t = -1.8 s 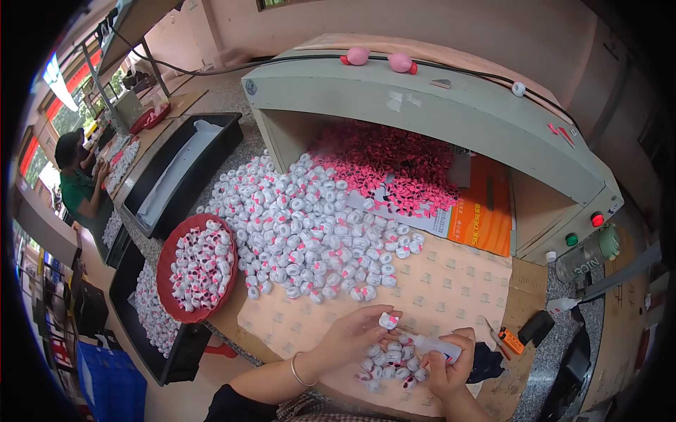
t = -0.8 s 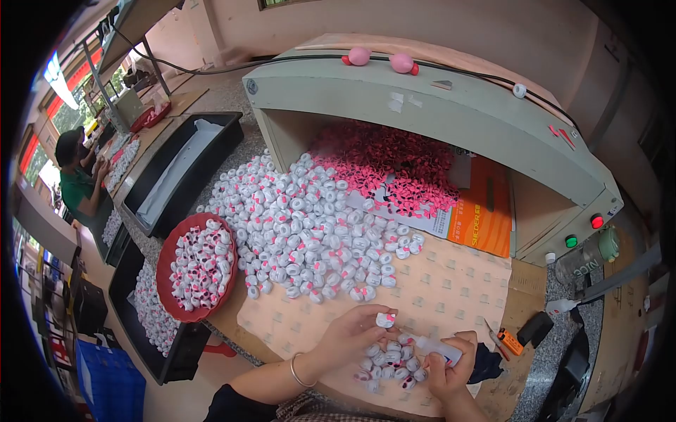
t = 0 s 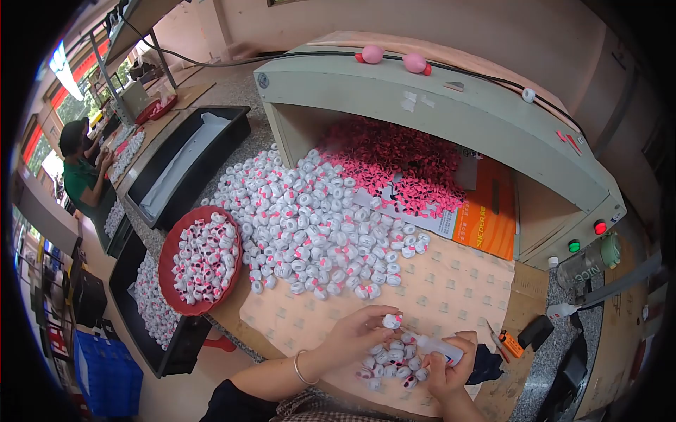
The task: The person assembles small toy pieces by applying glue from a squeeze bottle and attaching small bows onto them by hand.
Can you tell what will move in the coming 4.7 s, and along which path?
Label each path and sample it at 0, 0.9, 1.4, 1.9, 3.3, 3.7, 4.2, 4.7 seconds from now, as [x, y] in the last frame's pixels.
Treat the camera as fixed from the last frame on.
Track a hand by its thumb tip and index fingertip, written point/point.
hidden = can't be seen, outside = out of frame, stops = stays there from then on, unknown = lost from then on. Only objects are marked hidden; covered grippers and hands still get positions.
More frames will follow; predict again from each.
glue squeeze bottle: [439, 349] [439, 349] [469, 325] [479, 254] [454, 331] [432, 350] [444, 342] [447, 345]
small white toy head: [392, 321] [391, 320] [391, 319] [388, 321] [399, 334] [401, 345] [402, 338] [403, 336]
small pink bow: hidden hidden hidden hidden [422, 321] [413, 340] stops
left hand: [388, 332]/[397, 311] [387, 332]/[397, 312] [388, 333]/[395, 311] [384, 334]/[393, 312] [395, 345]/[407, 321] [395, 355]/[410, 336] [396, 350]/[410, 331] [398, 346]/[410, 325]
right hand: [430, 355]/[446, 342] [431, 354]/[445, 344] [463, 332]/[472, 312] [465, 258]/[467, 244] [430, 324]/[430, 319] [417, 346]/[416, 330] [421, 339]/[424, 334] [422, 346]/[425, 343]

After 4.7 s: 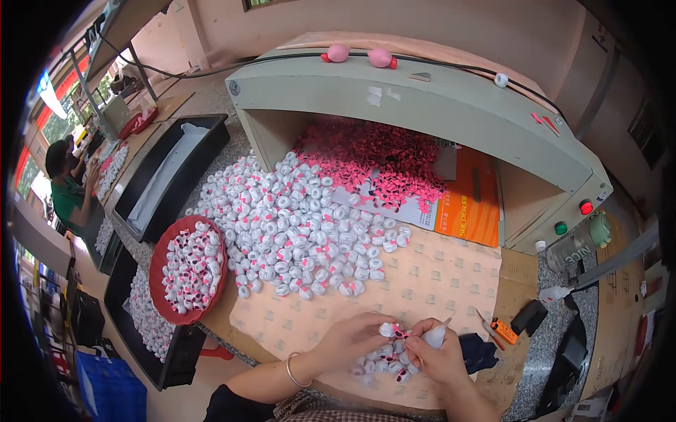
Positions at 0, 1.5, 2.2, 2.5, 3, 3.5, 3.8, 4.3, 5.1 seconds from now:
glue squeeze bottle: [434, 337] [415, 338] [414, 337] [437, 329] [447, 313] [445, 314] [442, 335] [433, 338] [429, 338]
small white toy head: [389, 330] [389, 323] [387, 326] [383, 325] [370, 314] hidden hidden hidden hidden
small white toy head: [357, 287] [357, 287] [357, 287] [357, 287] [364, 298] [372, 310] [379, 314] stops
left hand: [384, 341]/[394, 319] [379, 332]/[391, 314] [379, 333]/[391, 316] [377, 335]/[387, 316] [353, 299]/[363, 287] [369, 314]/[379, 295] [374, 324]/[386, 304] stops
right hand: [408, 339]/[412, 337] [391, 334]/[398, 323] [391, 336]/[398, 325] [415, 325]/[424, 313] [434, 316]/[441, 297] [440, 321]/[446, 306] [442, 338]/[448, 324] [428, 343]/[439, 329] [420, 344]/[434, 331]

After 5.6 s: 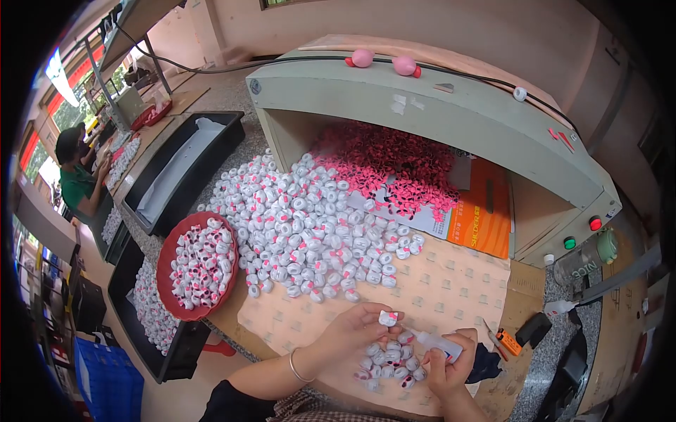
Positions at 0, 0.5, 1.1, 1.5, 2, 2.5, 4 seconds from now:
glue squeeze bottle: [439, 346] [436, 347] [436, 347] [433, 347] [433, 347] [451, 337] [451, 320]
left hand: [383, 328]/[391, 312] [383, 327]/[389, 309] [385, 330]/[391, 311] [386, 332]/[393, 312] [383, 330]/[391, 310] [383, 329]/[390, 309] [386, 342]/[397, 319]
right hand: [438, 348]/[447, 339] [434, 349]/[443, 341] [427, 352]/[442, 340] [423, 352]/[439, 340] [420, 355]/[438, 342] [447, 339]/[456, 329] [426, 318]/[427, 310]

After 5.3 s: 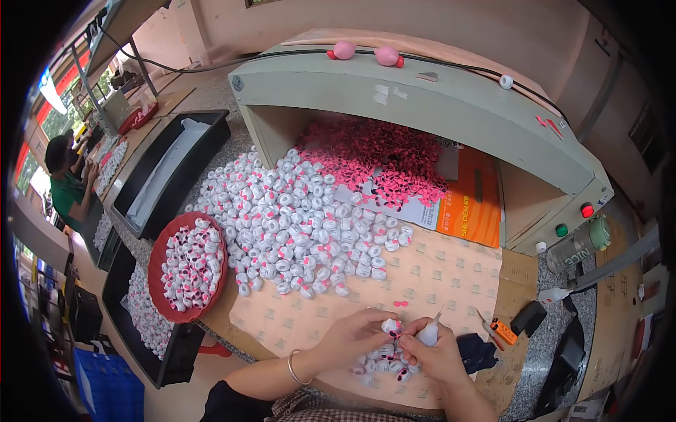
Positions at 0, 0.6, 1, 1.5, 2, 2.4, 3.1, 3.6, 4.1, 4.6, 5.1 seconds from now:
glue squeeze bottle: [429, 333] [418, 336] [416, 335] [417, 335] [447, 312] [447, 309] [436, 315] [441, 334] [433, 334] stops
small white toy head: [378, 274] [378, 274] [378, 274] [378, 274] [378, 274] [375, 285] [368, 308] [384, 317] [380, 308] stops
small pink bow: [395, 335] [395, 329] [395, 328] [394, 329] [386, 322] [386, 322] [386, 322] hidden hidden hidden hidden
left hand: [386, 338]/[397, 317] [381, 333]/[392, 316] [382, 330]/[392, 313] [381, 333]/[391, 316] [375, 306]/[382, 290] [381, 281]/[388, 272] [369, 320]/[380, 302] [379, 325]/[392, 307] [375, 318]/[385, 297] stops
right hand: [404, 337]/[408, 333] [394, 334]/[400, 322] [392, 334]/[398, 322] [392, 336]/[397, 324] [432, 315]/[441, 298] [438, 312]/[446, 289] [427, 323]/[434, 298] [438, 340]/[448, 324] [430, 338]/[437, 327] stops

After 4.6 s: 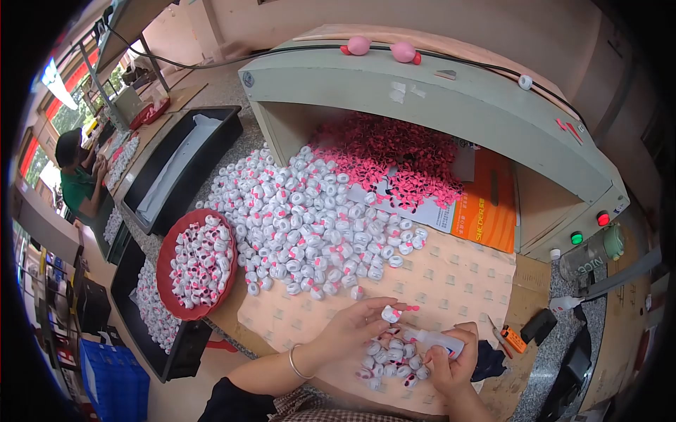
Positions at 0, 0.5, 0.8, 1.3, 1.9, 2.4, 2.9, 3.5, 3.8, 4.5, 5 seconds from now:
glue squeeze bottle: [440, 343] [439, 344] [440, 344] [440, 344] [440, 346] [434, 345] [434, 347] [472, 326] [435, 315] [450, 338] [455, 339]
small white toy head: [391, 314] [391, 315] [390, 314] [387, 312] [389, 315] [391, 317] [389, 315] [386, 313] [369, 298] [400, 336] [399, 330]
small pink bow: [412, 308] [412, 308] [412, 308] [412, 308] [412, 308] [412, 308] [412, 308] [412, 308] [412, 308] [417, 328] [423, 332]
left hand: [385, 324]/[396, 302] [386, 324]/[396, 304] [385, 325]/[394, 304] [383, 325]/[392, 304] [386, 327]/[394, 304] [388, 329]/[396, 306] [386, 326]/[395, 305] [383, 327]/[390, 303] [368, 313]/[369, 285] [395, 351]/[410, 328] [394, 343]/[406, 322]
right hand: [437, 346]/[446, 335] [436, 347]/[446, 336] [438, 346]/[449, 337] [430, 350]/[447, 338] [433, 351]/[446, 340] [426, 350]/[441, 339] [424, 352]/[441, 339] [461, 330]/[472, 319] [423, 317]/[429, 309] [424, 333]/[425, 328] [427, 339]/[430, 337]

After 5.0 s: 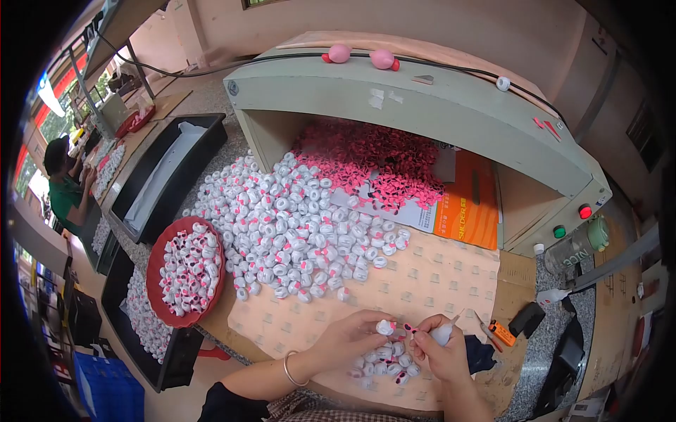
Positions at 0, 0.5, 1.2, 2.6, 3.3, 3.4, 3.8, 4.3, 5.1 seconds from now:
glue squeeze bottle: [441, 333] [416, 337] [415, 337] [439, 341] [431, 341] stops
small white toy head: [343, 294] [343, 294] [343, 294] [379, 321] [378, 315] stops
small pink bow: [410, 328] [392, 331] [392, 331] hidden hidden hidden hidden hidden hidden
left hand: [381, 340]/[392, 320] [380, 337]/[389, 319] [378, 338]/[389, 318] [373, 331]/[385, 311] [372, 327]/[381, 304] stops
right hand: [414, 335]/[417, 333] [392, 336]/[397, 333] [390, 338]/[395, 326] [437, 346]/[441, 331] [426, 347]/[436, 334] stops

